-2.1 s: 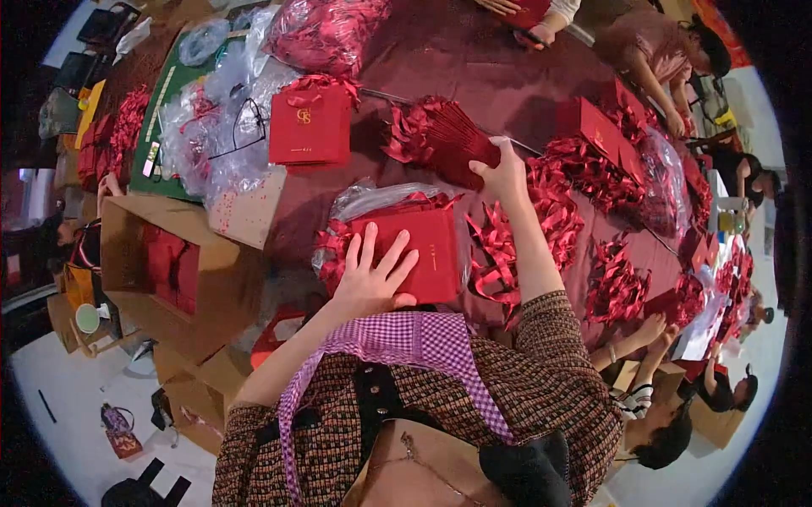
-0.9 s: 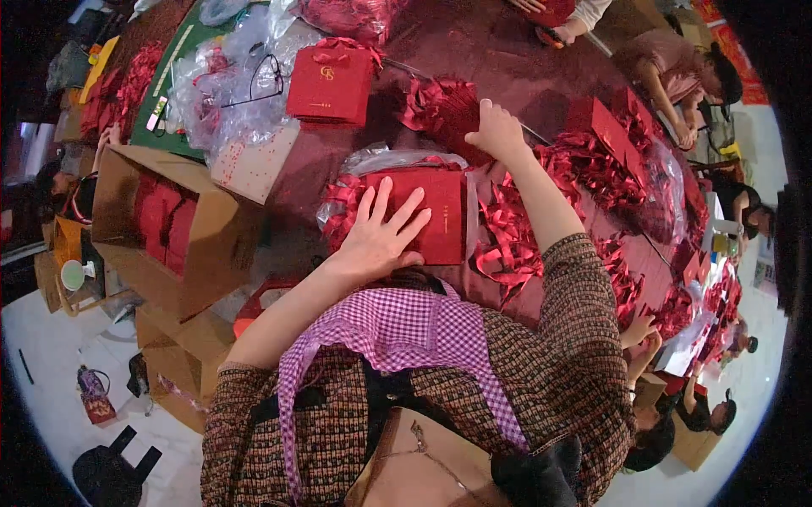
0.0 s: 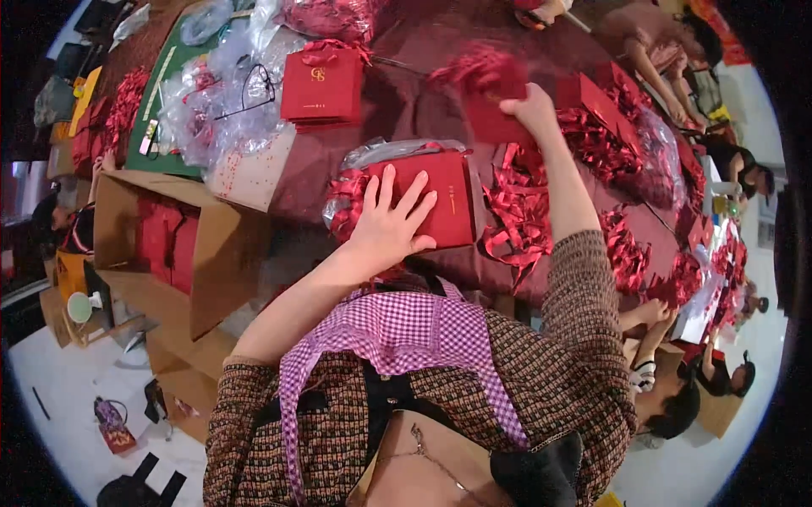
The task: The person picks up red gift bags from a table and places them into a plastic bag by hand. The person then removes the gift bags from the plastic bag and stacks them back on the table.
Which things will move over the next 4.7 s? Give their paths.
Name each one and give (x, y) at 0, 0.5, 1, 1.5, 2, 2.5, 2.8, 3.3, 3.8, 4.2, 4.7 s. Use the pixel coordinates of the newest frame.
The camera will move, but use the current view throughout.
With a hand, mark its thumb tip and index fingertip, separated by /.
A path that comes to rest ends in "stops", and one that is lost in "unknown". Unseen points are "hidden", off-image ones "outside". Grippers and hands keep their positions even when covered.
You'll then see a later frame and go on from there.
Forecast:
stack of red gift bags with ribbon handles: (491, 99) (518, 172) (440, 205) (436, 208) (421, 212) (427, 204) (435, 204) (437, 210) (423, 212) (430, 219) (426, 208)
left hand: (429, 244)/(431, 195) (436, 232)/(435, 185) (430, 223)/(445, 181) (385, 196)/(397, 168) (394, 207)/(407, 174) (359, 149)/(364, 115) (456, 218)/(464, 163) (448, 212)/(456, 163) (443, 217)/(452, 171) (448, 224)/(458, 174) (446, 237)/(454, 188)
right hand: (509, 103)/(518, 92) (544, 182)/(523, 169) (469, 211)/(458, 191) (459, 209)/(452, 192) (444, 217)/(437, 198) (442, 208)/(435, 192) (441, 209)/(428, 189) (432, 233)/(429, 218) (435, 267)/(438, 284) (458, 169)/(463, 144) (430, 124)/(440, 98)

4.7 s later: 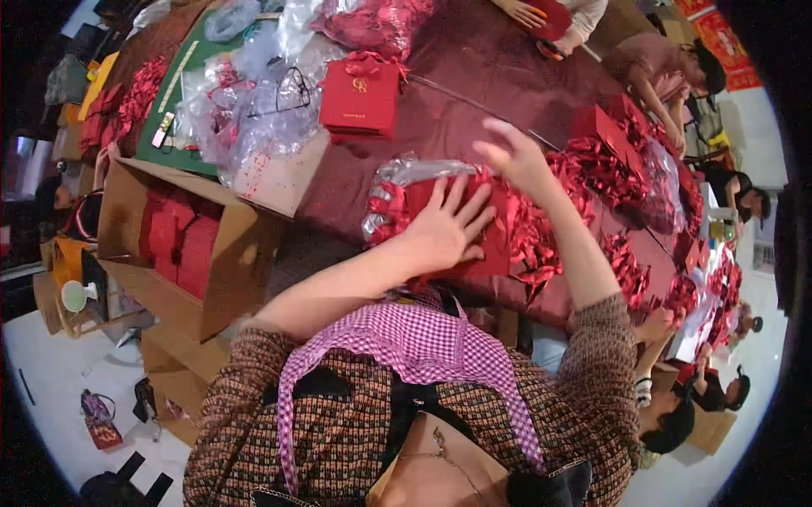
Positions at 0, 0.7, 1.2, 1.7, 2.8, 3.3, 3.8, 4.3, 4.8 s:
stack of red gift bags with ribbon handles: (360, 95) (355, 101) (352, 99) (403, 79) (577, 131) (483, 264) (478, 240) (473, 230) (482, 218)
left hand: (479, 254)/(490, 209) (489, 262)/(487, 223) (489, 266)/(494, 218) (488, 265)/(498, 216) (485, 248)/(489, 201) (474, 243)/(480, 200) (445, 202)/(455, 167) (438, 196)/(440, 157) (476, 277)/(497, 224)
right hand: (475, 148)/(481, 125) (359, 108)/(369, 105) (359, 102)/(361, 95) (429, 87)/(437, 59) (610, 136)/(594, 96) (525, 253)/(478, 214) (505, 220)/(465, 199) (497, 220)/(454, 195) (474, 207)/(457, 193)

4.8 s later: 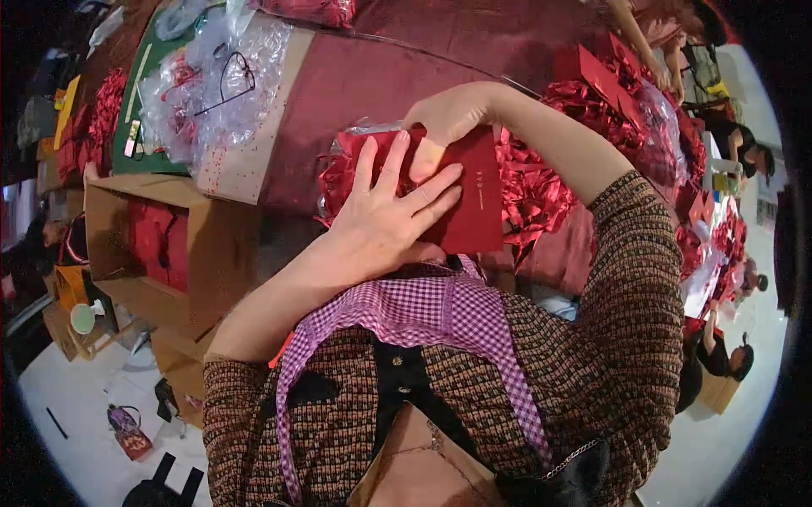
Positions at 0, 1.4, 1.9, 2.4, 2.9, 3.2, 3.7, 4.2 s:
clear plastic bag holding red gift bags: (387, 171) (396, 174) (409, 173) (416, 176) (422, 191) (442, 209) (434, 199) (425, 188)
right hand: (423, 178)/(410, 160) (416, 109)/(425, 113) (482, 143)/(476, 139) (503, 142)/(494, 140) (506, 221)/(504, 219) (530, 209)/(520, 211) (521, 183)/(523, 179) (501, 175)/(493, 142)

